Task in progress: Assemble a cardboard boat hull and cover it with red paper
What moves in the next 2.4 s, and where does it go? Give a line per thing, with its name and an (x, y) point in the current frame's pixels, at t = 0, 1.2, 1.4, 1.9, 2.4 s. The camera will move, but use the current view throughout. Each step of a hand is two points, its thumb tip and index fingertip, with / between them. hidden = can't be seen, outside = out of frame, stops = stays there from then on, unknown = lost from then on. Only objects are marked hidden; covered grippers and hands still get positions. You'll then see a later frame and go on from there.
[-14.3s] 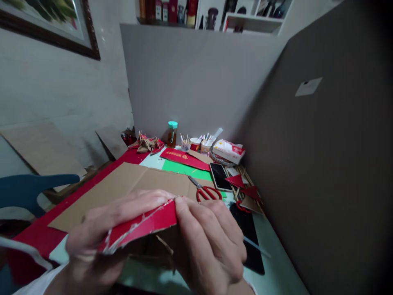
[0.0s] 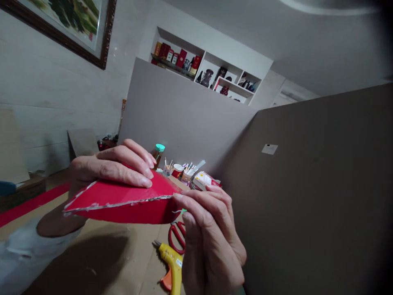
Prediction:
red and brown cardboard boat hull: (126, 202) (154, 216) (153, 218) (153, 220) (154, 223)
left hand: (117, 190)/(151, 187) (158, 173)/(162, 163) (162, 176)/(168, 166) (170, 181)/(179, 182) (163, 184)/(171, 174)
right hand: (199, 212)/(177, 200) (208, 189)/(202, 203) (196, 191)/(196, 203) (187, 202)/(180, 214) (186, 197)/(180, 204)

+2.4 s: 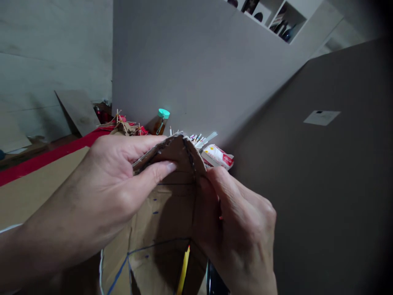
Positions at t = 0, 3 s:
red and brown cardboard boat hull: (157, 228) (166, 217)
left hand: (170, 161)/(184, 146) (120, 178)/(139, 137)
right hand: (211, 185)/(198, 194) (230, 187)/(211, 185)

